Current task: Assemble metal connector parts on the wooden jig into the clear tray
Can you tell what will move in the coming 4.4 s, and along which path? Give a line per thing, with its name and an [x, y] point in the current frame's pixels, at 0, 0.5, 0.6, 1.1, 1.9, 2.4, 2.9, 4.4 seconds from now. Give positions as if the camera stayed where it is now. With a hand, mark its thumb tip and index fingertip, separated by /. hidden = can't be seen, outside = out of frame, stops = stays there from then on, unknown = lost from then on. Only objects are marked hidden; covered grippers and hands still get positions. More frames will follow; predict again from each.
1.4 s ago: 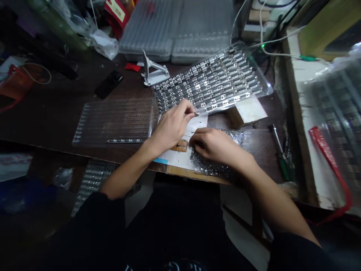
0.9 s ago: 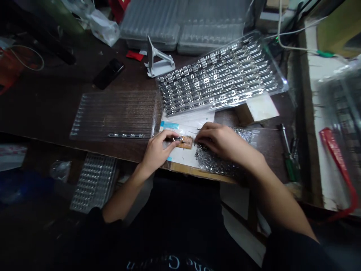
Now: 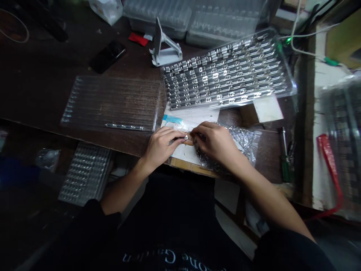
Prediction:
small metal connector: [183, 137] [176, 134] [176, 132] [191, 136] [188, 134] [144, 123] [134, 127] [137, 128]
left hand: [185, 139]/[187, 136] [177, 136]/[178, 132] [177, 134]/[178, 130] [192, 137]/[191, 135] [187, 134]/[187, 133] [143, 123]/[143, 122] [130, 126]/[135, 124] [185, 139]/[183, 135]
right hand: [196, 134]/[191, 134] [185, 140]/[181, 138] [189, 140]/[186, 137] [200, 139]/[201, 141] [204, 129]/[199, 128] [189, 141]/[183, 139] [204, 142]/[203, 138] [204, 136]/[193, 137]

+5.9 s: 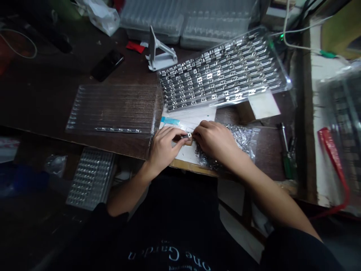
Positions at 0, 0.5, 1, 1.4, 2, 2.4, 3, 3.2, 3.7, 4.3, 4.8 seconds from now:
small metal connector: [187, 135] [189, 135] [189, 136] [188, 135] [145, 130] [135, 131] [139, 131] stops
small metal connector: hidden hidden hidden hidden hidden hidden hidden hidden [178, 124] [181, 137] [173, 135]
left hand: [187, 137]/[186, 135] [190, 136]/[188, 136] [189, 137]/[187, 138] [188, 136]/[187, 137] [143, 130]/[144, 125] [133, 129]/[136, 127] [236, 95]/[233, 97] [232, 95]/[229, 95] [178, 123]/[180, 122] [182, 138]/[181, 138] [176, 137]/[175, 135]
right hand: [196, 133]/[197, 135] [204, 123]/[198, 124] [202, 127]/[195, 128] [201, 129]/[196, 128] [187, 141]/[181, 138] [197, 137]/[196, 138] [203, 135]/[195, 135] [203, 135]/[194, 135] [203, 132]/[196, 133] [197, 134]/[191, 135] [186, 140]/[181, 139]

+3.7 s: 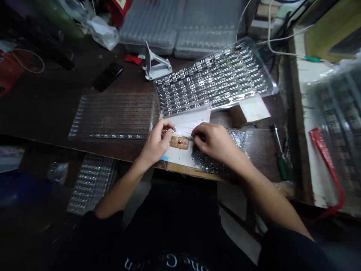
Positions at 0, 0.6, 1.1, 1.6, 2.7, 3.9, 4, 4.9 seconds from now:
small metal connector: [170, 129] [176, 142] [171, 140] [174, 136] [171, 132] hidden hidden [135, 137]
left hand: [172, 129]/[175, 127] [178, 142]/[177, 142] [172, 141]/[171, 139] [174, 138]/[173, 137] [171, 135]/[171, 133] [138, 129]/[142, 127] [157, 123]/[161, 120] [185, 122]/[191, 120]
right hand: [197, 136]/[191, 137] [192, 138]/[186, 139] [181, 144]/[177, 144] [198, 133]/[198, 132] [189, 134]/[184, 133] [200, 141]/[198, 143] [203, 141]/[198, 143] [202, 136]/[190, 137]

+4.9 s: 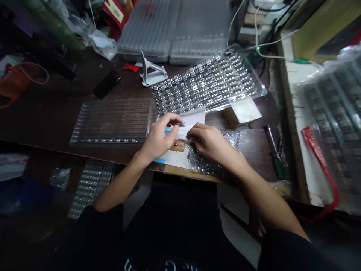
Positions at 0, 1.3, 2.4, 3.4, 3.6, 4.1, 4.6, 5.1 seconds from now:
small metal connector: [180, 124] [168, 144] [180, 142] [141, 134] [138, 138] [132, 140] hidden hidden
left hand: [180, 125]/[185, 123] [167, 146]/[167, 142] [181, 143]/[180, 142] [141, 135]/[142, 133] [136, 137]/[137, 138] [132, 135]/[136, 132] [238, 95]/[237, 97] [233, 91]/[236, 91]
right hand: [197, 137]/[186, 139] [174, 147]/[172, 149] [190, 134]/[186, 134] [178, 146]/[175, 146] [178, 148]/[175, 147] [190, 143]/[191, 145] [192, 140]/[185, 141] [191, 141]/[182, 141]

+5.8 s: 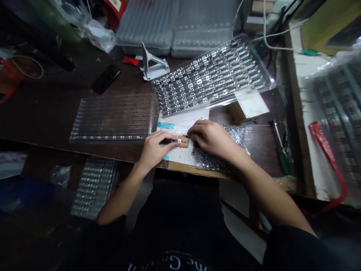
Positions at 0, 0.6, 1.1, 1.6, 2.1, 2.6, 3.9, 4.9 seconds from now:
small metal connector: [177, 141] [167, 134] [169, 136] [184, 139] [169, 131] [143, 136] hidden [136, 137]
left hand: [179, 142]/[177, 140] [172, 136]/[171, 135] [173, 138]/[172, 136] [186, 140]/[184, 139] [171, 133]/[169, 132] [141, 135]/[142, 136] [263, 83]/[259, 81] [178, 141]/[177, 139]
right hand: [194, 133]/[188, 135] [184, 138]/[181, 138] [188, 139]/[188, 137] [196, 136]/[195, 137] [188, 136]/[183, 137] [182, 143]/[179, 142] [200, 140]/[195, 141] [195, 136]/[188, 138]

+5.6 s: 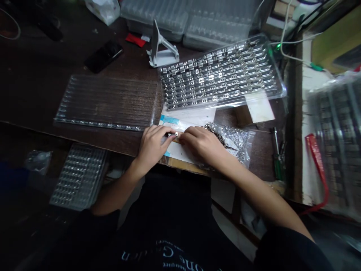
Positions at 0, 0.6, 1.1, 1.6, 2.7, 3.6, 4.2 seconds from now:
small metal connector: [174, 134] [189, 136] [189, 136] [165, 128] [143, 128] stops
left hand: [174, 134]/[174, 132] [189, 136]/[188, 135] [188, 137]/[188, 137] [164, 129]/[166, 125] [143, 124]/[144, 123] [180, 132]/[181, 132] [182, 137]/[180, 137]
right hand: [184, 139]/[179, 138] [200, 139]/[198, 141] [207, 131]/[197, 130] [186, 138]/[181, 137] [199, 141]/[198, 143] [198, 131]/[191, 131] [195, 135]/[188, 135]

